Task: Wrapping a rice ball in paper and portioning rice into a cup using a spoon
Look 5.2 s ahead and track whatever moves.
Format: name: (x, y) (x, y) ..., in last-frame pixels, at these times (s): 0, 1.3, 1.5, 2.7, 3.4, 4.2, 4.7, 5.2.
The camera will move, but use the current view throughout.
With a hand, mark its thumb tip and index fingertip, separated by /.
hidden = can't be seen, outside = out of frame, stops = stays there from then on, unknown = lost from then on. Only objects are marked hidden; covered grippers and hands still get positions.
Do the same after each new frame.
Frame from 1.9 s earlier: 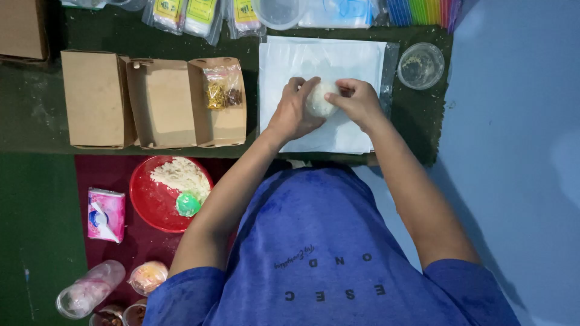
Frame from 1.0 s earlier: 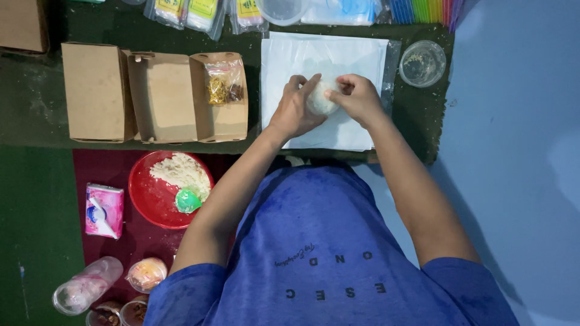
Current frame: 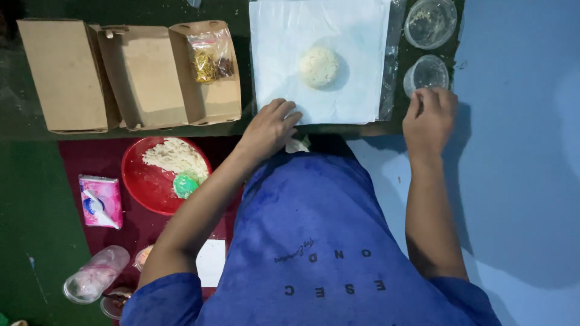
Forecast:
white wrapping paper sheet: (319, 60) (320, 58) (319, 58) (320, 49) (323, 46) (321, 59) (319, 68) (320, 61)
left hand: (292, 132)/(299, 115) (290, 112)/(287, 112) (289, 111)/(286, 110) (297, 39)/(296, 29) (302, 11)/(306, 15) (301, 72)/(299, 73) (301, 79)/(298, 80) (318, 64)/(321, 39)
right hand: (416, 93)/(418, 92) (324, 121)/(331, 104) (330, 113)/(330, 105) (324, 86)/(313, 72) (343, 79)/(315, 69) (342, 60)/(342, 60) (326, 93)/(318, 59) (317, 88)/(319, 69)

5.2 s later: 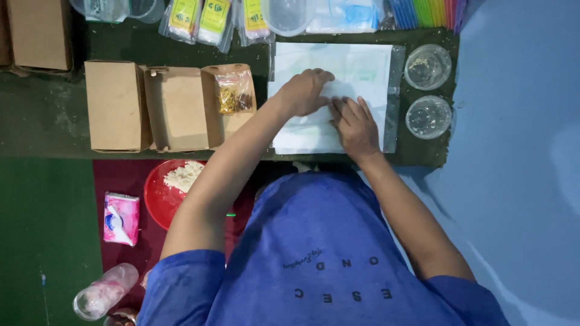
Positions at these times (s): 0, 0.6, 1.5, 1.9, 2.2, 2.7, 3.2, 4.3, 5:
white wrapping paper sheet: (330, 98) (333, 96) (318, 101) (301, 69) (320, 85) (322, 88) (332, 94) (329, 104) (330, 113)
left hand: (328, 101)/(331, 80) (327, 108)/(327, 91) (317, 110)/(315, 84) (307, 78)/(301, 56) (323, 96)/(308, 75) (320, 82)/(286, 26) (308, 66)/(298, 65) (320, 41)/(308, 46) (340, 71)/(352, 69)
right hand: (326, 121)/(328, 105) (331, 127)/(343, 130) (334, 134)/(354, 110) (332, 120)/(341, 103) (321, 99)/(327, 76) (323, 113)/(330, 88) (332, 114)/(336, 87) (334, 118)/(334, 93) (336, 124)/(334, 100)

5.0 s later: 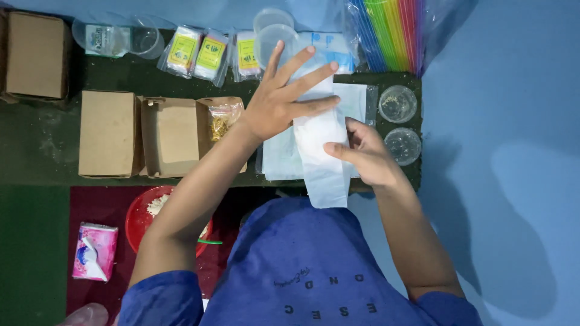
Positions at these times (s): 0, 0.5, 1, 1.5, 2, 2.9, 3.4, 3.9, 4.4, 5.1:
white wrapping paper sheet: (320, 136) (322, 142) (319, 136) (317, 144) (316, 139) (318, 115) (314, 129) (313, 132) (315, 137) (319, 144)
left hand: (328, 100)/(338, 98) (319, 124)/(315, 123) (314, 131)/(315, 123) (319, 118)/(317, 123) (325, 139)/(310, 108) (324, 136)/(303, 106) (299, 114)/(290, 108) (288, 91)/(299, 109) (324, 143)/(312, 127) (324, 153)/(316, 130)
right hand: (325, 145)/(322, 125) (326, 131)/(331, 119) (323, 130)/(335, 111) (325, 119)/(324, 116) (321, 112)/(327, 118) (327, 103)/(329, 108) (317, 118)/(318, 119) (319, 134)/(330, 103) (319, 136)/(328, 112) (331, 116)/(336, 117)

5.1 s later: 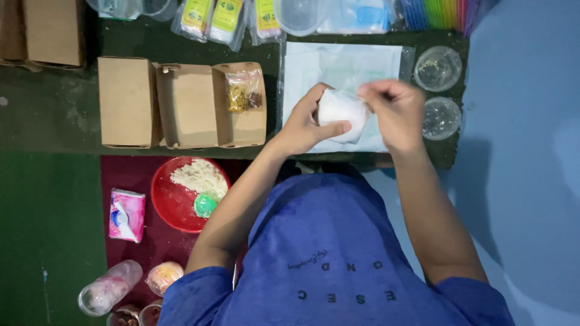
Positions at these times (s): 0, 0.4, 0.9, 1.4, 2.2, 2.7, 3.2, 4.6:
white wrapping paper sheet: (343, 116) (339, 99) (341, 96) (333, 91) (294, 111) (247, 120) (247, 119) (236, 120)
left hand: (348, 126)/(339, 100) (339, 90)/(332, 81) (332, 76)/(330, 72) (342, 94)/(333, 84) (294, 114)/(281, 97) (244, 119)/(233, 107) (242, 118)/(232, 108) (173, 149)/(147, 130)
right hand: (358, 84)/(363, 86) (340, 106)/(348, 83) (343, 93)/(349, 75) (355, 88)/(371, 65) (304, 116)/(307, 96) (269, 143)/(269, 121) (262, 151)/(256, 128) (263, 146)/(261, 129)

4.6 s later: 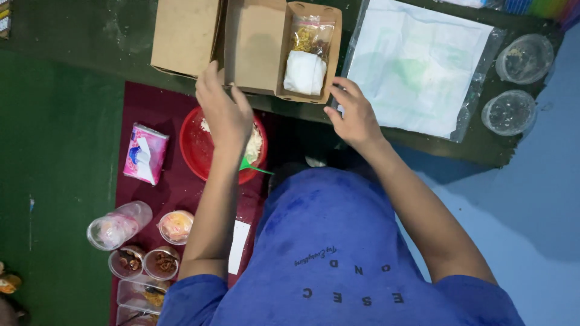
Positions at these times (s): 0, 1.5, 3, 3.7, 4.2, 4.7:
brown cardboard takeaway box: (282, 49) (311, 51) (309, 53) (302, 53) (293, 47) (290, 56)
left hand: (232, 90)/(214, 61) (332, 65)/(337, 34) (345, 49)/(334, 9) (323, 88)/(324, 42) (309, 84)/(311, 41) (357, 96)/(364, 65)
right hand: (325, 108)/(328, 88) (329, 110)/(333, 85) (331, 112)/(331, 84) (388, 116)/(389, 105) (418, 114)/(419, 104) (413, 98)/(422, 80)

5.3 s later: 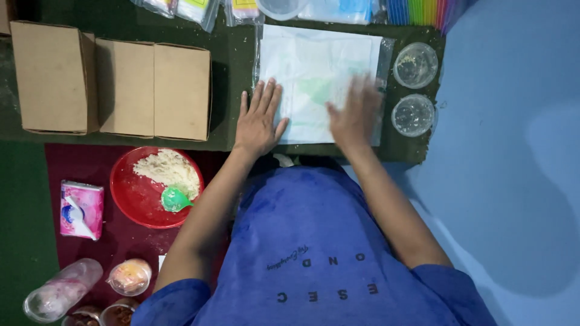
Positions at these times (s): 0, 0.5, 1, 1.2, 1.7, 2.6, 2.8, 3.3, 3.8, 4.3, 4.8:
clear plastic cup: (413, 115) (413, 115) (413, 115) (415, 111) (280, 133) (200, 236) (194, 245) (203, 234) (193, 245) (184, 256) (185, 265)
left hand: (289, 120)/(280, 87) (290, 120)/(276, 83) (283, 127)/(276, 98) (275, 136)/(266, 106) (253, 158)/(253, 148) (225, 240)/(188, 229) (215, 250)/(183, 240) (227, 233)/(191, 239) (220, 246)/(185, 256) (210, 258)/(176, 268) (208, 267)/(175, 273)
right hand: (326, 104)/(354, 76) (306, 104)/(319, 67) (385, 112)/(436, 89) (392, 115)/(438, 94) (270, 161)/(282, 102) (224, 256)/(181, 227) (220, 258)/(175, 237) (228, 243)/(185, 224) (218, 249)/(174, 238) (211, 257)/(166, 247) (207, 268)/(165, 259)

